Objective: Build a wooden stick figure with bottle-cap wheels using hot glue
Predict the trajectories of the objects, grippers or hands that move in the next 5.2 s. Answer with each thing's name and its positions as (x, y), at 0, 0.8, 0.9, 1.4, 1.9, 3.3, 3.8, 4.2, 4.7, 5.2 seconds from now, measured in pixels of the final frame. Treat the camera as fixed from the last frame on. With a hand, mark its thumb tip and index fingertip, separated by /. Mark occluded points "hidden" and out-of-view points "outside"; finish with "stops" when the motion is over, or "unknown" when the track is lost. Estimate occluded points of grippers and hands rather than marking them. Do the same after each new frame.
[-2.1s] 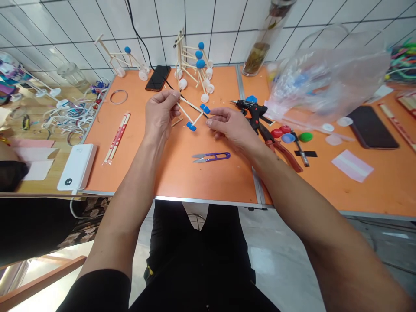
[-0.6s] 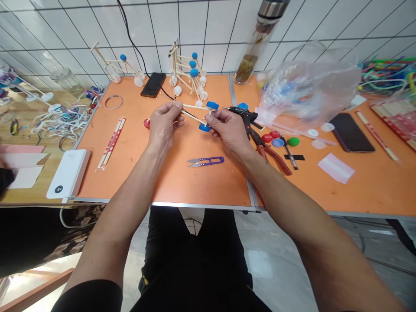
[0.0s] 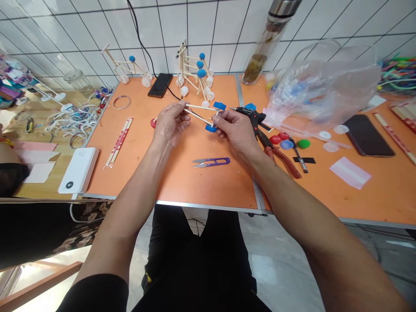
wooden stick frame with two blue bottle-cap wheels: (205, 114) (206, 114) (206, 114) (205, 117) (210, 107) (217, 113) stops
left hand: (192, 92)/(185, 105) (195, 91)/(188, 106) (195, 92)/(188, 108) (201, 98)/(187, 110) (212, 106)/(202, 106) (210, 119)/(211, 104) (213, 114)/(211, 99) (214, 113)/(207, 95) (207, 109)/(203, 94) (206, 108)/(202, 93)
right hand: (206, 114)/(215, 122) (208, 110)/(219, 121) (208, 110)/(219, 121) (205, 114)/(214, 124) (212, 104)/(218, 117) (232, 96)/(224, 97) (235, 101)/(226, 92) (234, 102)/(227, 92) (230, 106)/(226, 93) (230, 106)/(225, 95)

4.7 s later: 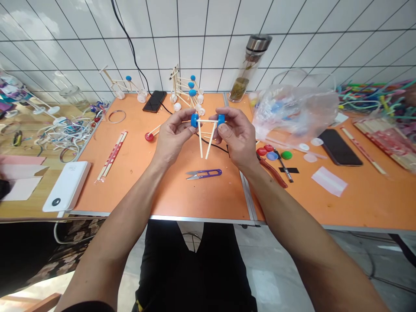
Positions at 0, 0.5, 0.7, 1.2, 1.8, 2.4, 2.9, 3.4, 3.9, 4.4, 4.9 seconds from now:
wooden stick frame with two blue bottle-cap wheels: (207, 130) (206, 130) (206, 130) (205, 131) (211, 122) (211, 123) (208, 120) (208, 124) (212, 120) (211, 122) (208, 119)
left hand: (198, 126)/(194, 112) (197, 125)/(194, 111) (198, 124)/(195, 112) (198, 125)/(196, 111) (211, 134)/(209, 137) (211, 143)/(210, 142) (209, 141)/(208, 141) (205, 140)/(207, 140) (200, 122)/(196, 130) (207, 135)/(198, 118) (200, 132)/(197, 121)
right hand: (218, 125)/(214, 112) (218, 125)/(213, 114) (217, 125)/(214, 113) (215, 125)/(214, 115) (220, 123)/(225, 111) (220, 122)/(225, 111) (236, 113)/(226, 109) (216, 124)/(222, 106) (221, 115)/(225, 110) (215, 113)/(218, 125) (216, 111)/(217, 126)

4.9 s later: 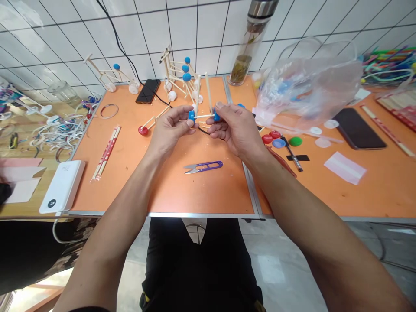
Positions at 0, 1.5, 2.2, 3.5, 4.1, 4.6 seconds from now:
wooden stick frame with two blue bottle-cap wheels: (203, 106) (197, 121) (201, 117) (183, 106) stops
black hot glue gun: hidden hidden hidden (238, 117) (239, 115) (246, 88)
left hand: (196, 121)/(192, 109) (182, 106)/(195, 106) (201, 135)/(207, 129) (193, 127)/(191, 120) stops
right hand: (211, 94)/(215, 113) (200, 119)/(204, 106) (206, 116)/(208, 103) (250, 123)/(251, 120) (246, 125)/(251, 114) (239, 107)/(248, 105)

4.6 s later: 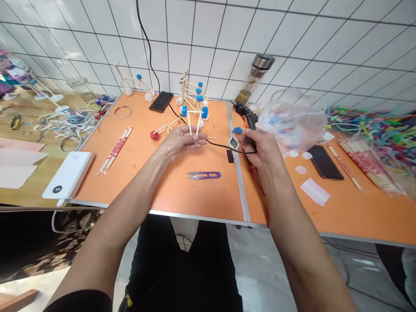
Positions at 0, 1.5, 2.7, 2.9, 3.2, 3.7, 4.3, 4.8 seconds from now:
wooden stick frame with two blue bottle-cap wheels: (194, 120) (201, 125) stops
black hot glue gun: (248, 116) (227, 125) stops
left hand: (201, 137)/(200, 131) (208, 141)/(208, 137) stops
right hand: (241, 130)/(247, 130) (221, 137)/(222, 131) stops

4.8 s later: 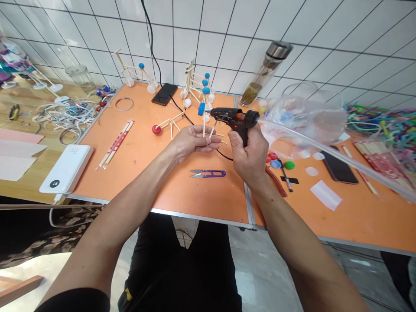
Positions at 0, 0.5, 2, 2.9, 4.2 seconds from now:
black hot glue gun: (237, 120) (237, 120) (233, 121) (232, 122) (266, 110)
right hand: (230, 134)/(233, 127) (230, 134)/(232, 128) (227, 135)/(229, 130) (227, 135)/(227, 133) (265, 112)/(256, 124)

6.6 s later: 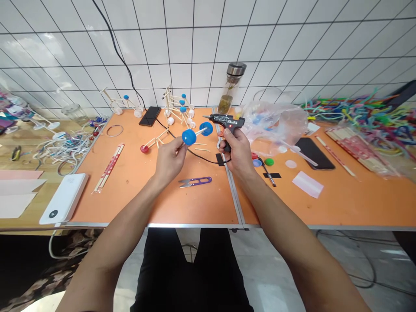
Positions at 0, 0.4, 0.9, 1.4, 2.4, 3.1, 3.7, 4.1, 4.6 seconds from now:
wooden stick frame with two blue bottle-cap wheels: (194, 135) (195, 139) (198, 140) (202, 143) (174, 125) (176, 126) (178, 128) stops
black hot glue gun: (226, 123) (221, 126) (215, 136) (214, 141) (210, 146) (214, 141) stops
left hand: (189, 146)/(193, 145) (202, 156)/(199, 151) (203, 157)/(204, 151) (205, 153)/(205, 152) (179, 135)/(181, 134) (180, 137)/(182, 136) (182, 138)/(184, 137) (183, 137)/(184, 136) (186, 140)/(185, 139)
right hand: (222, 127)/(225, 130) (215, 130)/(220, 134) (202, 144)/(208, 145) (198, 146)/(204, 147) (209, 145)/(205, 146) (218, 136)/(210, 138) (213, 152)/(213, 154) (178, 149)/(179, 156) (174, 148)/(176, 158)

